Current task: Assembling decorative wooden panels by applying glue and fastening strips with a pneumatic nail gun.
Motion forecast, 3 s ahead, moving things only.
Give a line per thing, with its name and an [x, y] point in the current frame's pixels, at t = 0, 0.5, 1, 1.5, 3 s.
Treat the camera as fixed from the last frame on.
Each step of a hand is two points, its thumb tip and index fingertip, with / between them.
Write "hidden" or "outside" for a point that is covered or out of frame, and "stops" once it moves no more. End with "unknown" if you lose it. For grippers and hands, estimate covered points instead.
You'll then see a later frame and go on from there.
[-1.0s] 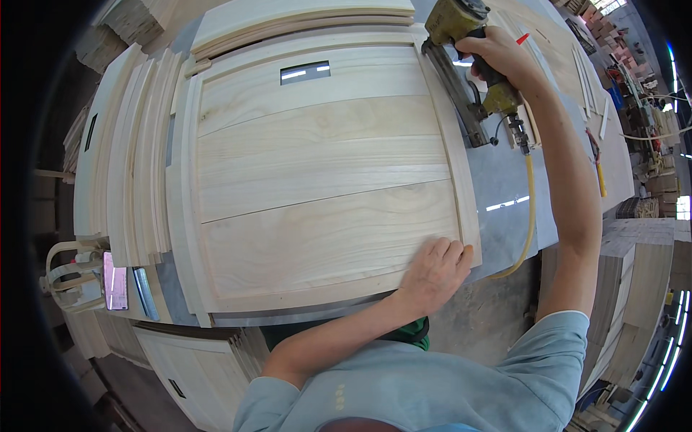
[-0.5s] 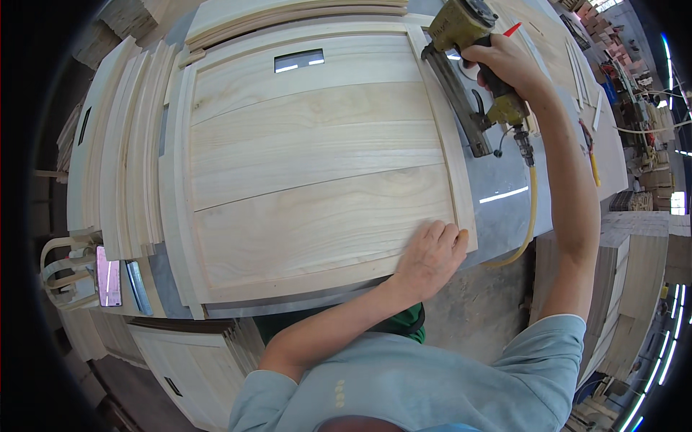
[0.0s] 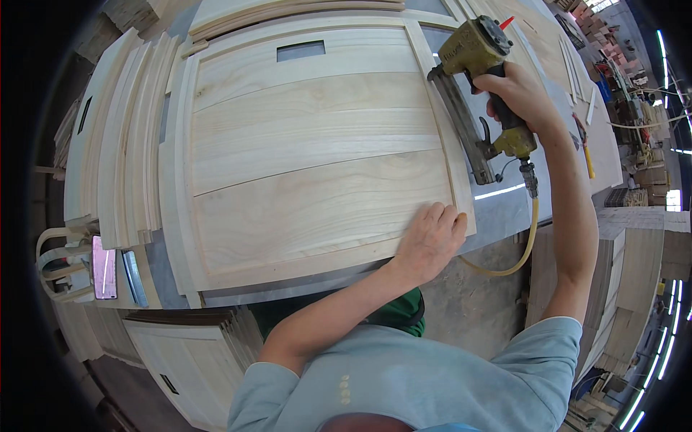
olive-green pneumatic nail gun: [483, 92] [491, 120] [498, 150] [508, 194] [518, 183]
left hand: [456, 240]/[459, 221] [456, 237]/[459, 221] [457, 235]/[459, 217] [457, 237]/[455, 226] [205, 249]/[191, 236]
right hand: [478, 82]/[482, 90] [487, 112]/[492, 118] [497, 147]/[500, 148] [508, 195]/[512, 194] [461, 174]/[476, 155]

